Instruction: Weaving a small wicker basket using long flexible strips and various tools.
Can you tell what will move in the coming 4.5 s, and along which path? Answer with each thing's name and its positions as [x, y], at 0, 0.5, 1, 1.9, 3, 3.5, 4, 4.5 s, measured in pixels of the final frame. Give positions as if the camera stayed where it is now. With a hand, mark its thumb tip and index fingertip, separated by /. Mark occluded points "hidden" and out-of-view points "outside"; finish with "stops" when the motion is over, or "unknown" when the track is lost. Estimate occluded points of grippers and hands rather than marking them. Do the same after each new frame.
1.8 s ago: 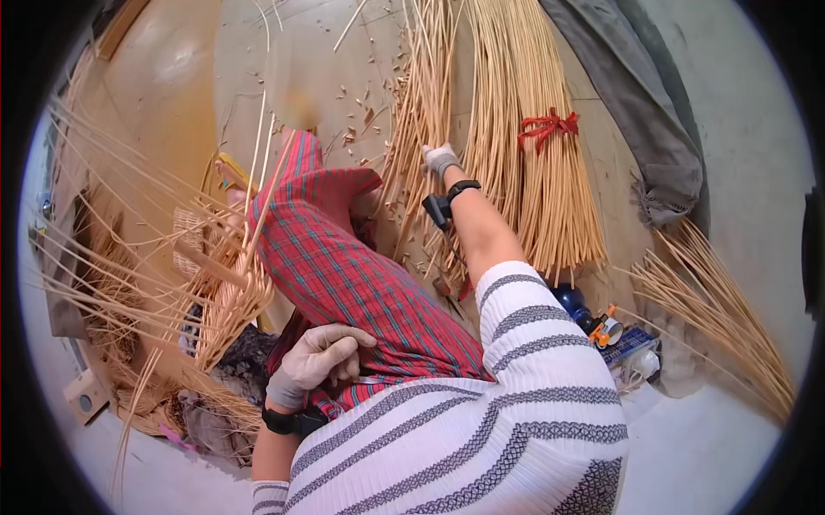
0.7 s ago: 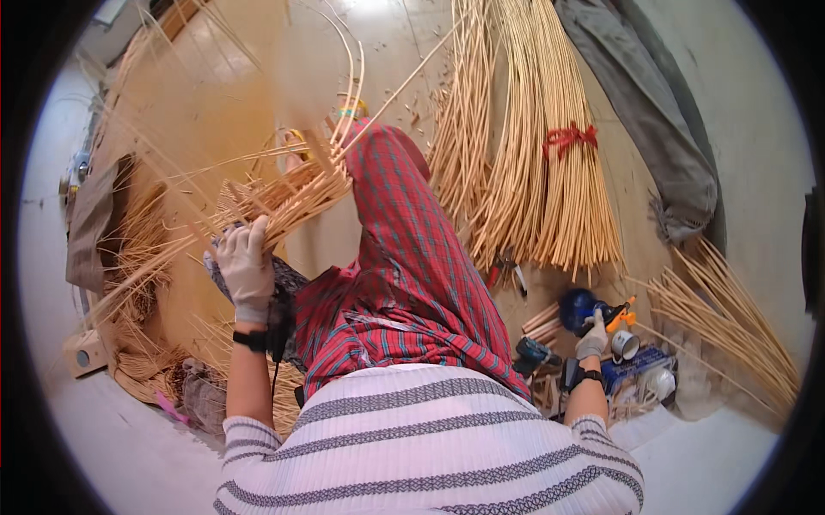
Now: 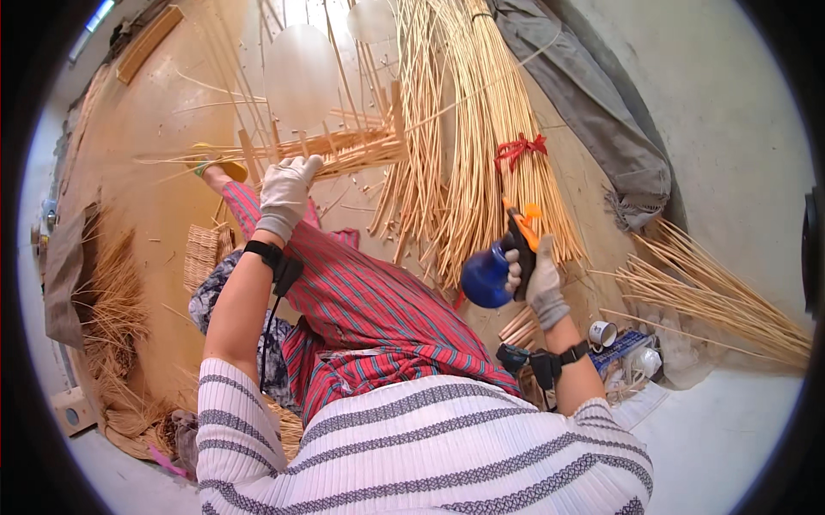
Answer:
unfinished wicker basket: [329, 151] [319, 183] [321, 181] [306, 193] [308, 187] [311, 187] [286, 187] [266, 179]
blue spray bottle: [496, 270] [452, 244] [460, 226] [469, 191] [478, 183] [444, 281] [467, 178] [441, 133]
long wicker strip: [477, 93] [462, 133] [463, 119] [464, 145] [454, 135] [442, 124] [456, 118] [401, 104]
left hand: [309, 178]/[314, 164] [303, 206]/[311, 198] [299, 203]/[306, 195] [279, 212]/[289, 203] [287, 212]/[295, 205] [294, 205]/[299, 197] [255, 211]/[262, 196] [223, 214]/[231, 189]
right hand: [552, 236]/[513, 252] [465, 217]/[458, 244] [502, 190]/[480, 210] [519, 152]/[497, 171] [501, 126]/[488, 153] [447, 247]/[441, 276] [504, 135]/[484, 155] [468, 86]/[455, 108]

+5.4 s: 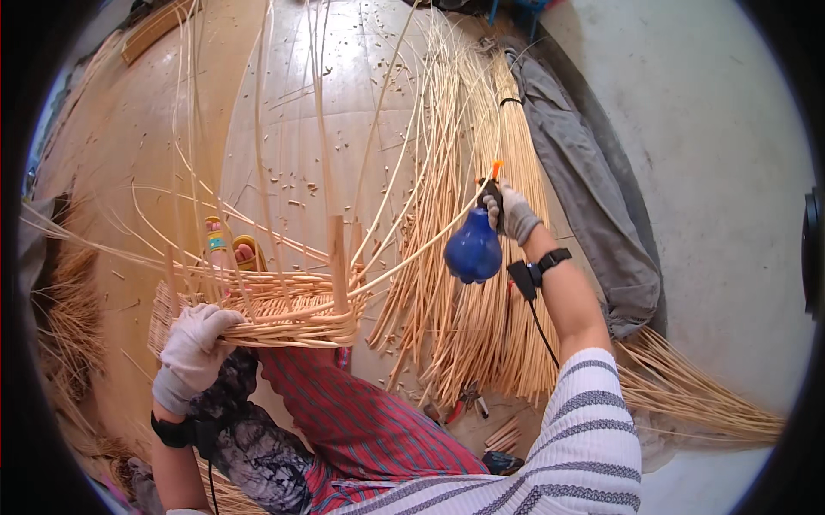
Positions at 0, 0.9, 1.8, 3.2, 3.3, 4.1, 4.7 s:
unfinished wicker basket: [271, 306] [276, 312] [315, 302] [379, 244] [380, 246] [420, 238] [416, 252]
blue spray bottle: [476, 241] [486, 309] [609, 281] [478, 456] [469, 457] [463, 479] [713, 464]
long wicker strip: [438, 238] [490, 296] [478, 326] hidden hidden hidden hidden
left hand: [233, 343]/[235, 322] [230, 346]/[230, 327] [279, 321]/[293, 303] [410, 290]/[409, 287] [411, 290]/[410, 287] [457, 309]/[459, 295] [428, 323]/[424, 312]
right hand: [502, 177]/[486, 188] [526, 257]/[504, 276] [715, 260]/[656, 274] [587, 468]/[525, 465] [573, 468]/[514, 463] [613, 508]/[531, 490] unknown

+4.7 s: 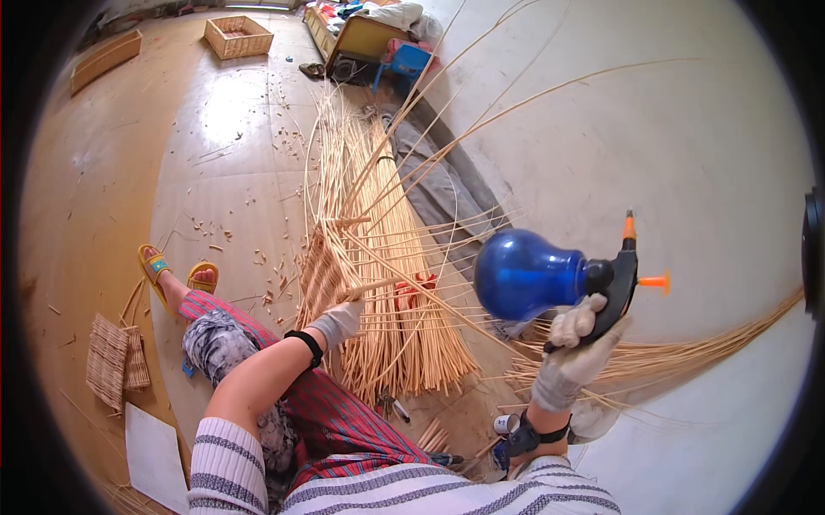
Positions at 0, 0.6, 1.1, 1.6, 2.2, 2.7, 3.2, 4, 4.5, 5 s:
unfinished wicker basket: [329, 273] [329, 269] [326, 260] [312, 237] [306, 238] [309, 247] [291, 228] [262, 225] [320, 326] [322, 352]
blue spray bottle: [548, 277] [459, 320] [413, 376] [488, 353] [518, 312] [426, 339] [452, 367] [470, 401] [478, 398] [484, 393]
left hand: [344, 326]/[340, 319] [351, 327]/[347, 318] [342, 317]/[337, 309] [317, 279]/[315, 279] [317, 260]/[314, 264] [282, 254]/[298, 246] [210, 271]/[210, 250] [238, 295]/[213, 268] [261, 346]/[256, 332] [238, 380]/[247, 363]
right hand: [628, 317]/[592, 298] [556, 298]/[511, 306] [475, 345]/[438, 361] [559, 379]/[516, 370] [582, 327]/[543, 325] [471, 322]/[444, 335] [470, 339]/[462, 354] [482, 397]/[478, 404] [480, 407]/[497, 397] [383, 331]/[382, 294]

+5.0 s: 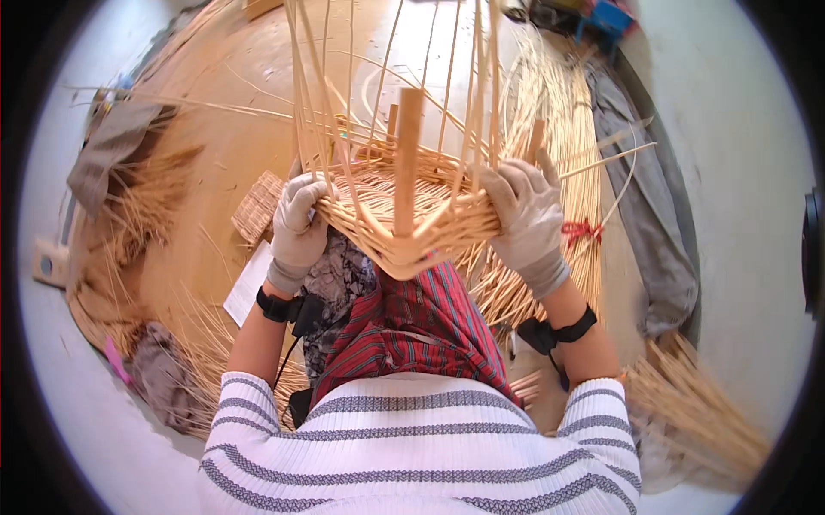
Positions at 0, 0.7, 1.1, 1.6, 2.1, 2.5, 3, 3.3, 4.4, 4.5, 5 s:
unfinished wicker basket: [402, 203] [374, 194] [366, 206] [371, 209] [359, 212] stops
blue spray bottle: [577, 376] [560, 375] stops
long wicker strip: [619, 200] [619, 200] [592, 246] [541, 231] [480, 193] [491, 170] [454, 169] [501, 141] [493, 135] [483, 137] [509, 142]
left hand: [323, 209]/[330, 192] [338, 232]/[345, 215] [334, 240]/[348, 223] [355, 243]/[356, 218] [332, 235]/[337, 223] [392, 211]/[395, 195] [414, 200]/[414, 204] [426, 200]/[418, 160] [441, 209]/[438, 192] [443, 210]/[439, 193] [431, 214]/[438, 180]
right hand: [480, 211]/[479, 159] [513, 268]/[538, 253] [540, 290]/[547, 289] [594, 210]/[592, 199] [521, 197]/[522, 186] [503, 178]/[503, 171] [467, 152]/[471, 148] [519, 138]/[494, 137] [417, 103]/[408, 130] [418, 104]/[413, 132] [450, 116]/[442, 125]

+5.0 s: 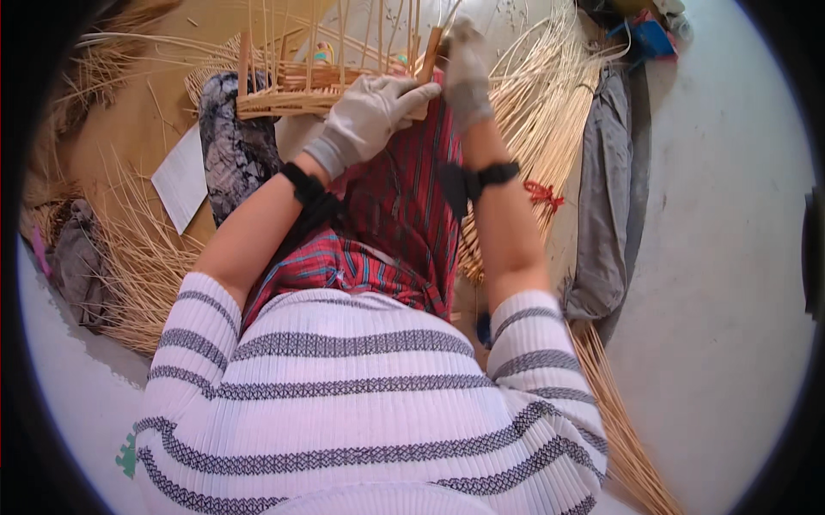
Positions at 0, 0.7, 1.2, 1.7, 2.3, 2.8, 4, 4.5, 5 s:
unfinished wicker basket: [333, 88] [332, 81] [336, 99] [328, 102] [337, 106] [327, 102] stops
long wicker strip: [548, 77] [553, 68] [236, 91] [507, 4] hidden hidden hidden hidden hidden
long wicker strip: hidden hidden hidden hidden hidden hidden hidden [505, 137] [448, 130]
left hand: [412, 117]/[435, 84] [398, 107]/[424, 64] [330, 95]/[337, 98] [466, 55]/[472, 37] [252, 68]/[261, 56] [246, 76]/[250, 78] [354, 159]/[371, 145] [403, 178]/[413, 176] [311, 148]/[328, 133]
right hand: [473, 28]/[458, 34] [542, 73]/[503, 87] [405, 81]/[414, 73] [396, 100]/[415, 100] [415, 92]/[433, 89] [359, 132]/[374, 104] [447, 176]/[461, 173] [491, 153]/[491, 143] [475, 115]/[472, 108]

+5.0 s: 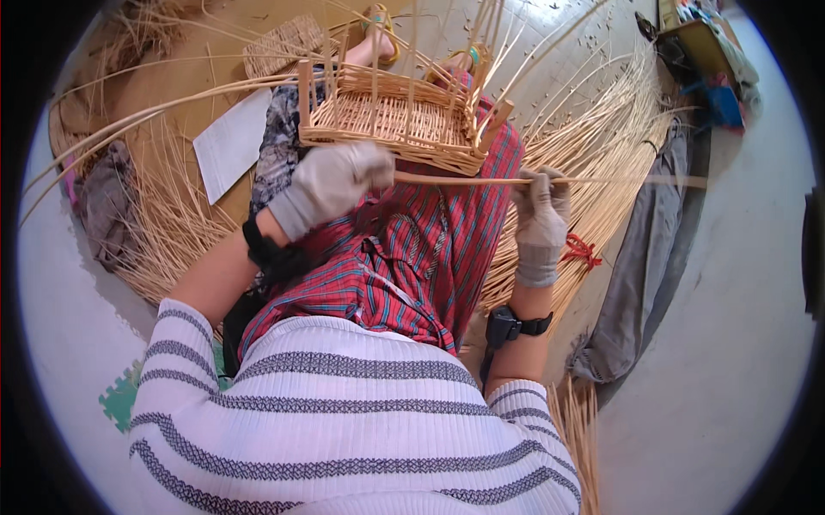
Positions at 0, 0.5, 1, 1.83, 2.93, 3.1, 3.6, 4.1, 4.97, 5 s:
unfinished wicker basket: [393, 118] [403, 122] [387, 113] [409, 102] [380, 110] [380, 110] [380, 110] [387, 110] [382, 106] [380, 105]
long wicker strip: [516, 182] [560, 172] [436, 39] [622, 160] [614, 190] stops
long wicker strip: hidden hidden hidden hidden [527, 135] [571, 159] [514, 199] [515, 185] [389, 36] [384, 38]
left hand: [373, 171]/[393, 161] [371, 114]/[393, 74] [424, 122]/[426, 123] [402, 126]/[432, 92] [401, 181]/[429, 177] [408, 186]/[428, 180] [367, 199]/[372, 196] [347, 127]/[344, 83] [383, 116]/[387, 118] [383, 114]/[387, 118]
right hand: [549, 179]/[547, 168] [526, 161]/[528, 156] [429, 31]/outside [428, 132]/[474, 90] [484, 191]/[490, 185] [542, 205]/[548, 198] [465, 193]/[470, 189] [500, 185]/[513, 184] outside outside

